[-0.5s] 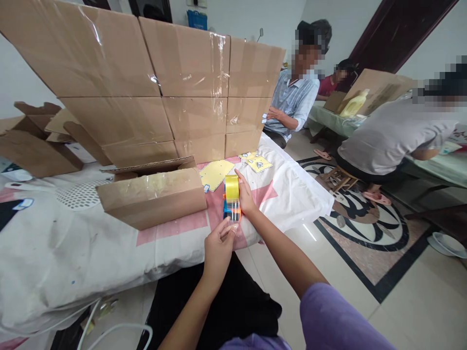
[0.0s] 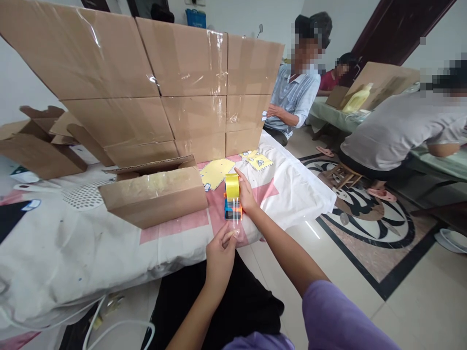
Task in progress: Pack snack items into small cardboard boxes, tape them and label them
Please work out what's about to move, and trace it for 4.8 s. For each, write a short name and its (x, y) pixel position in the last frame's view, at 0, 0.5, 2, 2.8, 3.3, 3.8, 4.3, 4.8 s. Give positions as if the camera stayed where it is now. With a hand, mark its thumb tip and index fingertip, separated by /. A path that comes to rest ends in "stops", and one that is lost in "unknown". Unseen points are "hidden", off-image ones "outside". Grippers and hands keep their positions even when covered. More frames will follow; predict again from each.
orange and blue tape dispenser with yellow roll: (233, 196) (232, 198) (230, 196) (221, 199) (220, 190) (224, 189) (224, 197) (223, 198)
left hand: (237, 232)/(230, 222) (239, 243)/(234, 233) (233, 242)/(233, 243) (215, 230)/(211, 240) (210, 231)/(206, 232) (215, 220)/(199, 193) (214, 220)/(203, 198) (218, 221)/(205, 195)
right hand: (241, 178)/(234, 169) (241, 178)/(234, 169) (226, 191)/(233, 171) (221, 183)/(233, 164) (217, 173)/(233, 149) (225, 166)/(241, 146) (227, 173)/(237, 161) (226, 174)/(235, 164)

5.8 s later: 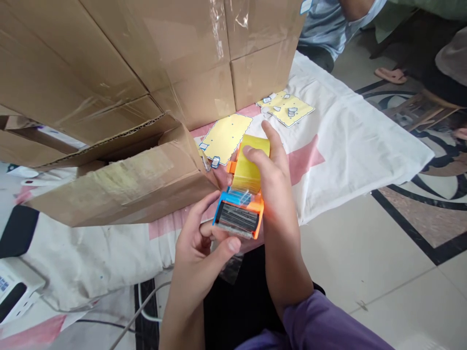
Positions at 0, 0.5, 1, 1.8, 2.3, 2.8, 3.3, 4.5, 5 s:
orange and blue tape dispenser with yellow roll: (244, 187) (241, 187) (242, 188) (238, 192) (237, 199) (234, 196) (232, 196) (240, 186) (277, 160)
strip of clear tape: hidden hidden hidden hidden hidden hidden hidden (239, 258) (203, 253)
left hand: (239, 234)/(218, 194) (237, 231)/(218, 196) (226, 231)/(214, 197) (232, 231)/(209, 200) (216, 241)/(204, 208) (226, 243)/(201, 207) (234, 238)/(206, 205) (233, 240)/(208, 206) (194, 237)/(177, 208)
right hand: (247, 144)/(260, 121) (241, 142)/(249, 124) (241, 143)/(250, 124) (236, 146)/(243, 129) (238, 151)/(245, 132) (235, 148)/(242, 130) (231, 150)/(237, 135) (238, 148)/(244, 137) (290, 126)/(288, 107)

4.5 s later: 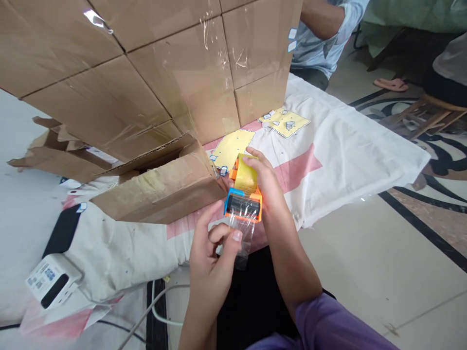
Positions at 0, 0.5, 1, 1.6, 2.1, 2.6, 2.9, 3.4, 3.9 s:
orange and blue tape dispenser with yellow roll: (244, 188) (274, 166) (266, 165) (271, 162) stops
small cardboard box with yellowish tape marks: (162, 184) (162, 184) (162, 184) (162, 184) (162, 184) (162, 184) (165, 196) (176, 192) (173, 193)
strip of clear tape: (243, 243) (214, 242) (185, 224) (148, 287) (162, 293) (80, 306) (59, 290) outside (123, 179)
left hand: (238, 227)/(218, 203) (207, 226)/(193, 205) (196, 235)/(170, 207) (167, 289)/(138, 233) (83, 277)/(64, 246) unknown
right hand: (241, 156)/(247, 148) (281, 138)/(281, 124) (262, 160)/(279, 130) (150, 288)/(146, 315) unknown

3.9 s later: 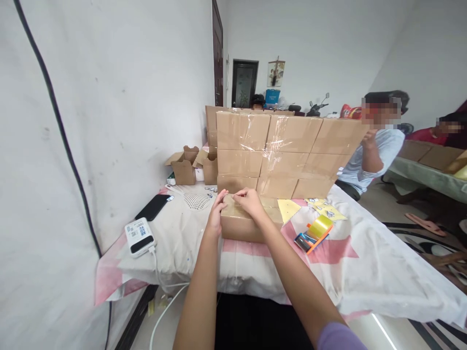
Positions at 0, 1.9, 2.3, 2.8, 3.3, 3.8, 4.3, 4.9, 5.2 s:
small blue-edged white label sticker: hidden hidden hidden (274, 223) (292, 217) (283, 223) stops
strip of clear tape: (232, 198) (278, 212) (282, 225) (276, 218) (294, 214) (291, 219) (283, 224) (284, 221) (290, 222)
right hand: (233, 196)/(232, 199) (281, 211)/(276, 213) (286, 231)/(280, 221) (280, 223)/(276, 220) (296, 215)/(294, 213) (294, 223)/(292, 220) (285, 229)/(281, 227) (289, 227)/(284, 226) (293, 223)/(291, 224)

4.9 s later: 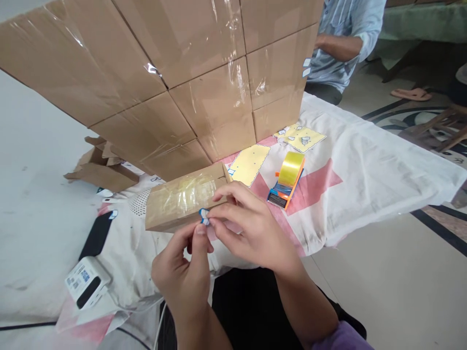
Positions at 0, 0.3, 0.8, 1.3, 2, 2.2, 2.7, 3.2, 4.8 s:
small cardboard box with yellowish tape marks: (187, 199) (187, 199) (187, 199) (187, 199) (187, 199) (187, 199) (187, 199) (184, 202) (192, 219)
small blue-edged white label sticker: (204, 217) (209, 217) (249, 214) (257, 169) hidden hidden hidden hidden hidden
strip of clear tape: (208, 215) (217, 212) (258, 183) (281, 171) (277, 175) (266, 177) (239, 189) (230, 196) hidden
left hand: (201, 225)/(207, 229) (201, 224)/(207, 231) (240, 214)/(243, 224) (258, 169)/(262, 175) (251, 176)/(240, 171) (253, 179)/(246, 174) (141, 232)/(126, 242) (142, 223)/(150, 207) unknown
right hand: (218, 221)/(208, 224) (223, 211)/(218, 216) (263, 180)/(261, 185) (286, 171)/(283, 173) (280, 173)/(278, 176) (270, 176)/(269, 175) (243, 193)/(238, 192) (237, 205)/(227, 199) (232, 261)/(249, 179)

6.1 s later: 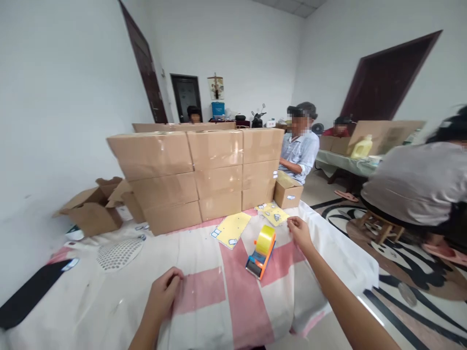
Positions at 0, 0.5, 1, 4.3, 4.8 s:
small cardboard box with notched flaps: (93, 210) (93, 210) (83, 211) hidden (155, 288)
green and white snack packet: (75, 233) (75, 233) (75, 233) (57, 247) (124, 300)
left hand: (180, 277)/(181, 281) (180, 281)/(186, 283) (180, 274)/(186, 277) outside/(6, 234) (170, 261)/(162, 247)
right hand: (286, 219)/(286, 219) (148, 226)/(146, 229) (87, 214)/(84, 215) unknown

